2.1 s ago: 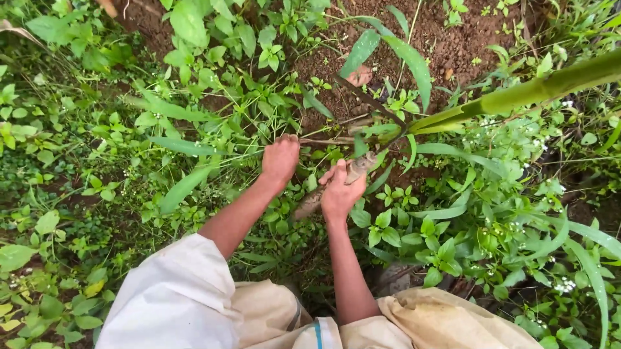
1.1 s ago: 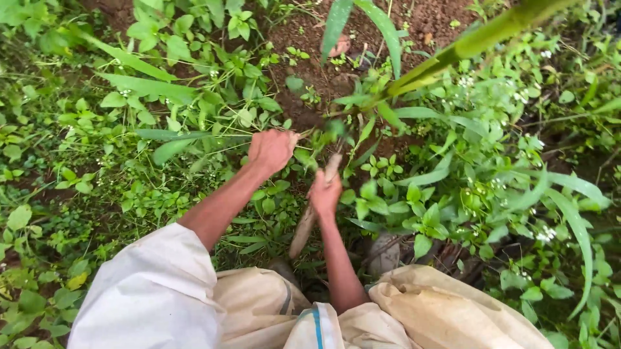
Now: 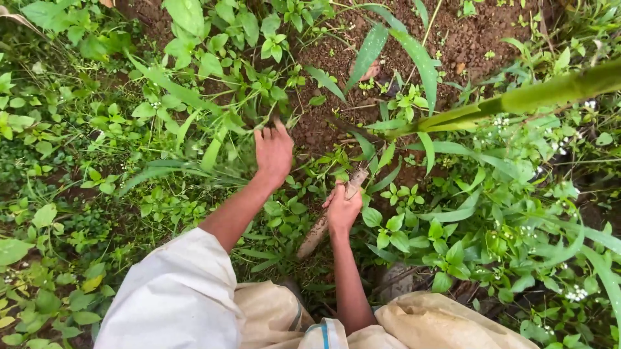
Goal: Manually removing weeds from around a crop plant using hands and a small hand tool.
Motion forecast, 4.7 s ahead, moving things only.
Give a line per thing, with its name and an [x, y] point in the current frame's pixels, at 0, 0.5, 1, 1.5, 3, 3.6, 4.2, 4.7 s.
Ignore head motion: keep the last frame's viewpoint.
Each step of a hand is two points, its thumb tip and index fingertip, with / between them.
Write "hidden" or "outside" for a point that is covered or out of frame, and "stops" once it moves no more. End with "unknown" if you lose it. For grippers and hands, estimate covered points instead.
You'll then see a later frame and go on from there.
small hand hoe with wooden handle: [348, 190] [335, 174] [324, 193] [360, 188] [355, 201] [354, 215] [401, 245] [411, 249]
left hand: [281, 149]/[278, 123] [294, 152]/[294, 155] [305, 179]/[303, 185] [311, 209]/[310, 196] [322, 151]/[323, 165] [317, 188]/[308, 190] [387, 186]/[403, 182] [366, 170]/[370, 167]
right hand: [341, 182]/[336, 193] [321, 167]/[324, 168] [310, 188]/[316, 187] [351, 182]/[350, 185] [344, 199]/[347, 195] [347, 205]/[336, 215] [407, 229]/[394, 236] [412, 235]/[403, 235]

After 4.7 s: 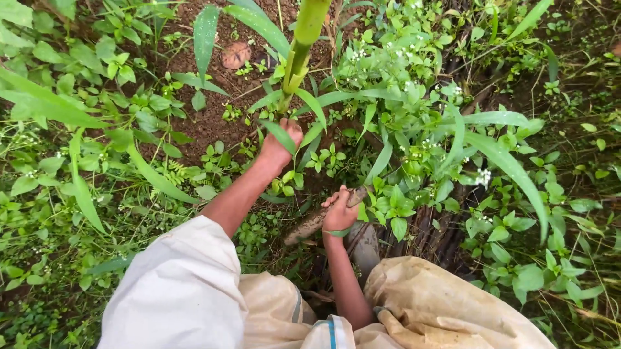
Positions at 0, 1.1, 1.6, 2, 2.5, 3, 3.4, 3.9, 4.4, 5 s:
small hand hoe with wooden handle: [347, 203] [329, 214] [279, 246] [261, 230] [265, 216] [295, 202] [275, 206] [259, 201] [236, 219] [251, 194]
small weed sprig with bright leaves: [289, 179] [264, 179] [236, 196] [91, 251] hidden hidden hidden hidden hidden hidden
left hand: [283, 148]/[286, 144] [278, 187]/[283, 190] [244, 201]/[245, 202] [104, 257]/[107, 253] [190, 244]/[197, 235] [221, 173]/[213, 160] [195, 228]/[195, 233] [204, 230]/[193, 209] [183, 205]/[179, 205] [224, 206]/[218, 199]
right hand: [343, 189]/[336, 193] [331, 194]/[322, 203] [274, 232]/[271, 237] [254, 222]/[256, 225] [254, 208]/[256, 212] [287, 195]/[280, 211] [265, 199]/[264, 203] [250, 206]/[251, 207] [234, 236]/[235, 230] [242, 186]/[243, 191]

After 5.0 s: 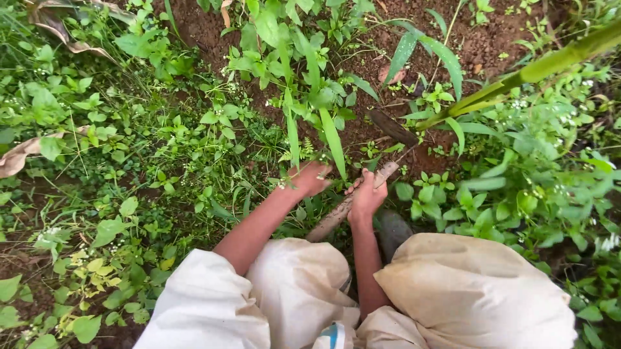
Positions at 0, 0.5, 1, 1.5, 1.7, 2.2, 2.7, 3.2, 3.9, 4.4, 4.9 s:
small hand hoe with wooden handle: [373, 181] [359, 159] [347, 124] [361, 119] [357, 129] [361, 112] [351, 128] [343, 138] [383, 93] [366, 102] [366, 99]
tall grass weed with drooping blades: [309, 97] [300, 82] [277, 126] [282, 115] [275, 117] [254, 118] [254, 118] hidden hidden hidden hidden
left hand: [330, 186]/[325, 179] [325, 99]/[339, 69] [305, 126]/[307, 131] [303, 123]/[304, 128] [299, 126]/[298, 130] [297, 131]/[296, 135] [302, 131]/[303, 134] [301, 139]/[302, 137] [352, 99]/[331, 115] [341, 116]/[340, 126] [332, 119]/[332, 124]
right hand: [367, 172]/[367, 177] [352, 149]/[351, 151] [342, 119]/[345, 122] [351, 114]/[353, 113] [345, 126]/[350, 125] [350, 117]/[354, 119] [339, 133]/[348, 133] [337, 147]/[343, 148] [371, 98]/[373, 105] [360, 102]/[361, 107] [356, 106]/[363, 107]

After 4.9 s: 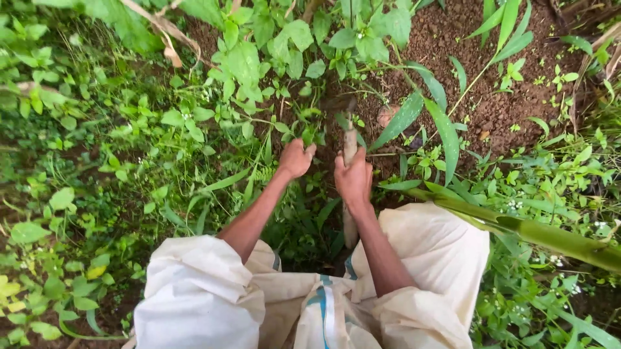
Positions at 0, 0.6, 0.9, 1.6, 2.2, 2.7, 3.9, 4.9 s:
small hand hoe with wooden handle: [350, 151] [366, 152] [350, 155] [354, 156] [329, 172] [301, 179] [294, 158] [317, 149]
small leafy weed clump: [305, 131] [305, 134] [301, 130] [287, 135] [266, 144] [258, 152] hidden hidden
left hand: [313, 153]/[313, 156] [310, 155]/[312, 157] [306, 153]/[306, 156] [290, 154]/[298, 162] [267, 161]/[266, 155] [264, 171]/[266, 170] [273, 172]/[273, 165] [290, 139]/[276, 136]
right hand: [338, 157]/[345, 159] [349, 150]/[354, 147] [342, 162]/[348, 160] [343, 149]/[341, 154] [317, 165]/[318, 168] [290, 184]/[293, 188] [287, 163]/[291, 162] [306, 153]/[313, 154]

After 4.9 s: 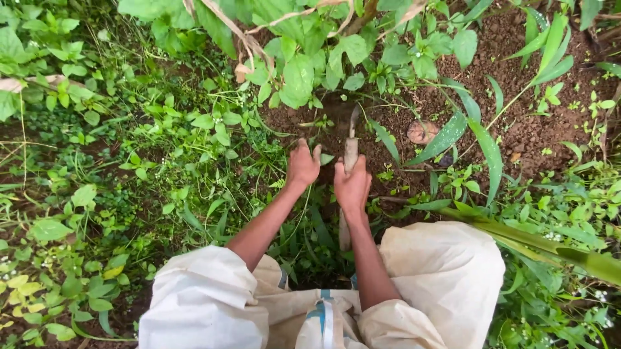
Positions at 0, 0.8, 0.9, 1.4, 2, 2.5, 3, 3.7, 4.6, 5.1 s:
small hand hoe with wooden handle: [350, 158] [386, 152] [383, 142] [356, 160] [372, 148] [383, 139] [392, 137] [372, 150] [392, 146] [377, 153]
thin grass tuft: hidden hidden hidden hidden [330, 124] [331, 131] [334, 132] [329, 135] [296, 185] hidden
left hand: [325, 146]/[308, 142] [314, 204]/[305, 190] [320, 195]/[313, 175] [378, 145]/[400, 117] [329, 141]/[315, 135] [330, 153]/[324, 161] [331, 155]/[323, 164] [329, 158]/[323, 162] [300, 221]/[295, 217] [347, 125]/[337, 96]
right hand: [339, 161]/[346, 163] [382, 145]/[382, 144] [379, 133]/[379, 132] [362, 143]/[359, 146] [360, 147]/[363, 150] [371, 143]/[376, 142] [379, 140]/[390, 133] [359, 158]/[370, 152] [379, 144]/[388, 140] [366, 153]/[371, 155]

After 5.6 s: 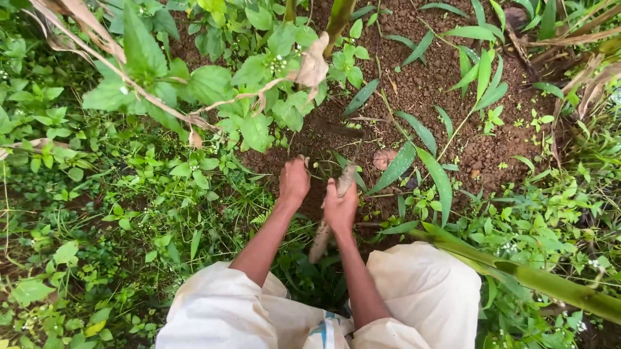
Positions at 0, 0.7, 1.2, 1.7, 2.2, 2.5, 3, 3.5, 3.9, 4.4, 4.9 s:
small hand hoe with wooden handle: [343, 184] [352, 212] [366, 198] [387, 196] [379, 194] [372, 194] [357, 191] [328, 163] [324, 163] [322, 190] [295, 182]
broadleaf weed bunch with dry leaf: [267, 97] [267, 97] [267, 97] [267, 97] [249, 125] [240, 136] [235, 169] [220, 164] [223, 161] [215, 171] [242, 187]
left hand: [311, 183]/[306, 176] [277, 251]/[277, 245] [295, 261]/[289, 239] [342, 144]/[382, 114] [276, 130]/[270, 124] [265, 149]/[261, 149] [248, 195]/[239, 195] [248, 196]/[246, 193] [243, 190]/[242, 187] [220, 201]/[218, 204] [263, 227]/[258, 230]
right hand: [330, 186]/[335, 185] [341, 206]/[347, 202] [351, 193]/[350, 191] [373, 191]/[375, 192] [362, 193]/[364, 192] [356, 191]/[360, 191] [344, 188]/[346, 186] [319, 174]/[326, 165] [314, 172]/[319, 162] [311, 190]/[314, 190] [286, 184]/[292, 182]

